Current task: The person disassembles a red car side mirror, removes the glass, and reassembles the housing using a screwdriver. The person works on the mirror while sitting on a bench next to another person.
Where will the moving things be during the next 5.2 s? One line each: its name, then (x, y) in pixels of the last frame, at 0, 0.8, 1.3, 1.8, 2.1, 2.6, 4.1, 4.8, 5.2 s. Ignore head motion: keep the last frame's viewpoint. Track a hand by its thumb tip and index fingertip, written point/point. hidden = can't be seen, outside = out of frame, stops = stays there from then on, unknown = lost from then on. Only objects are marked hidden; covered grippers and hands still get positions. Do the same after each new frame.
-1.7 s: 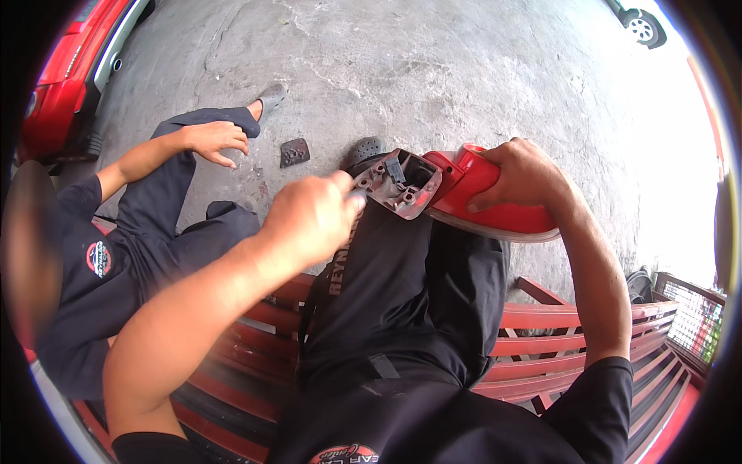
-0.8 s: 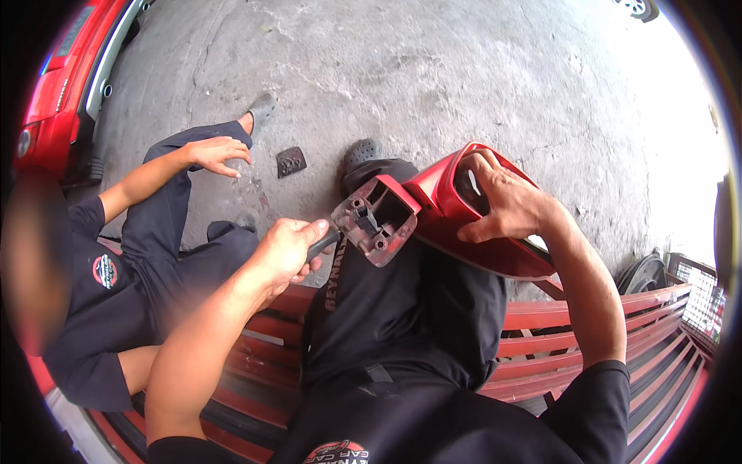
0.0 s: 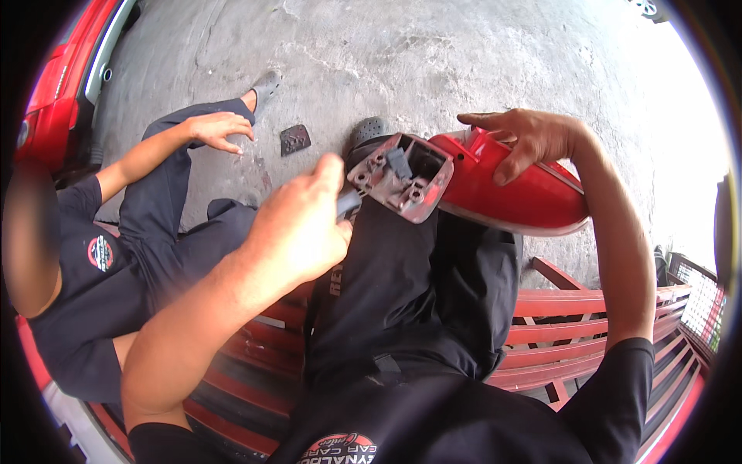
red side mirror housing: (510, 188) (505, 151) (506, 153) (506, 153) (504, 154) (501, 153) stops
red and grey mirror mounting base: (402, 176) (430, 125) (428, 124) (424, 125) (423, 125) (419, 125) (417, 125) (413, 125) (410, 124)
left hand: (337, 213)/(331, 184) (354, 123)/(352, 104) (339, 140)/(333, 116) (341, 142)/(331, 113) (347, 137)/(327, 109) (353, 142)/(316, 130) (338, 138)/(328, 122) (339, 140)/(325, 115) (335, 140)/(319, 129)
right hand: (502, 186)/(463, 119) (502, 134)/(459, 115) (506, 136)/(461, 114) (505, 138)/(462, 110) (504, 140)/(461, 114) (500, 137)/(459, 113) (499, 139)/(460, 106) stops

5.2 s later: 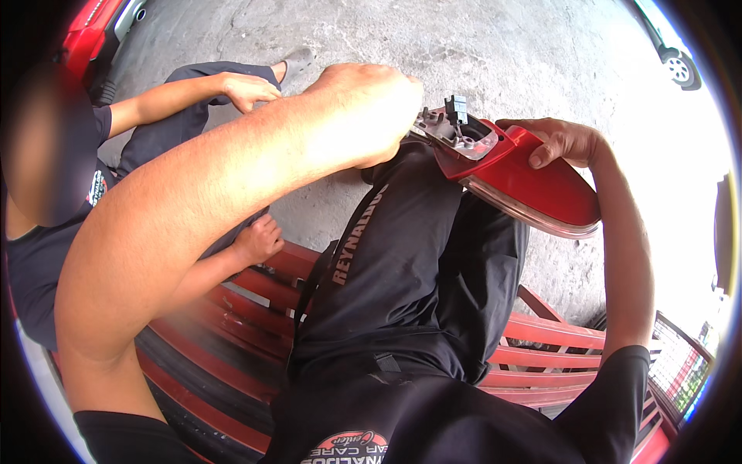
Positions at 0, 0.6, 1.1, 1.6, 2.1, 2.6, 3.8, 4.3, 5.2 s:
grey-handled screwdriver: hidden hidden (392, 125) (400, 134) (376, 130) (366, 162) (362, 133) stops
left hand: (395, 130)/(380, 115) (405, 139)/(382, 116) (415, 139)/(370, 122) (398, 150)/(374, 133) (405, 132)/(379, 131) (392, 160)/(412, 151) (435, 138)/(431, 129) (447, 148)/(442, 128) (446, 147)/(442, 129)

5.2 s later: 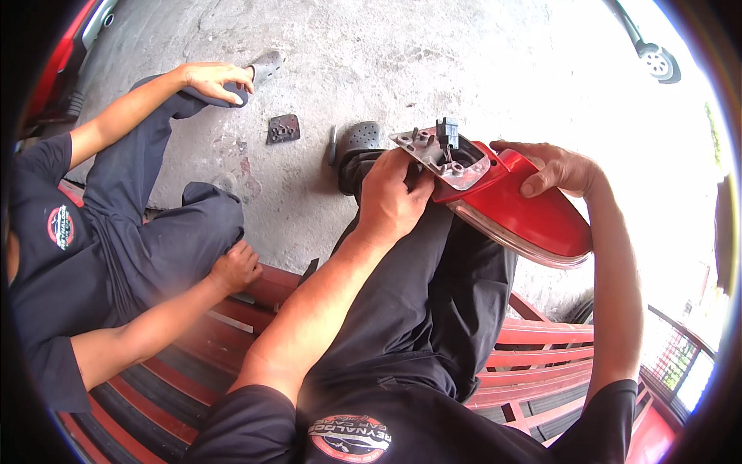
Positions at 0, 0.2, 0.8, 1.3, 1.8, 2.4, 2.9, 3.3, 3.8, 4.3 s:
red side mirror housing: (518, 209) (519, 210) (519, 209) (516, 207) (518, 208) (518, 206) (518, 200) (511, 221) (494, 240) (495, 240)
red and grey mirror mounting base: (445, 159) (447, 157) (442, 157) (444, 156) (444, 157) (441, 160) (454, 168) (425, 191) (413, 206) (397, 223)
left hand: (430, 170)/(426, 151) (430, 169)/(427, 150) (429, 167)/(426, 142) (432, 163)/(428, 143) (425, 165)/(423, 144) (331, 155)/(327, 168) (301, 158)/(292, 160) (426, 225)/(443, 114) (403, 239)/(423, 167) (404, 253)/(392, 182)
right hand: (524, 199)/(493, 148) (524, 197)/(494, 149) (522, 197)/(493, 147) (525, 198)/(494, 145) (526, 201)/(495, 145) (527, 196)/(497, 147) (531, 190)/(495, 145) (501, 217)/(483, 148) (480, 247)/(474, 166) (473, 257)/(471, 176)

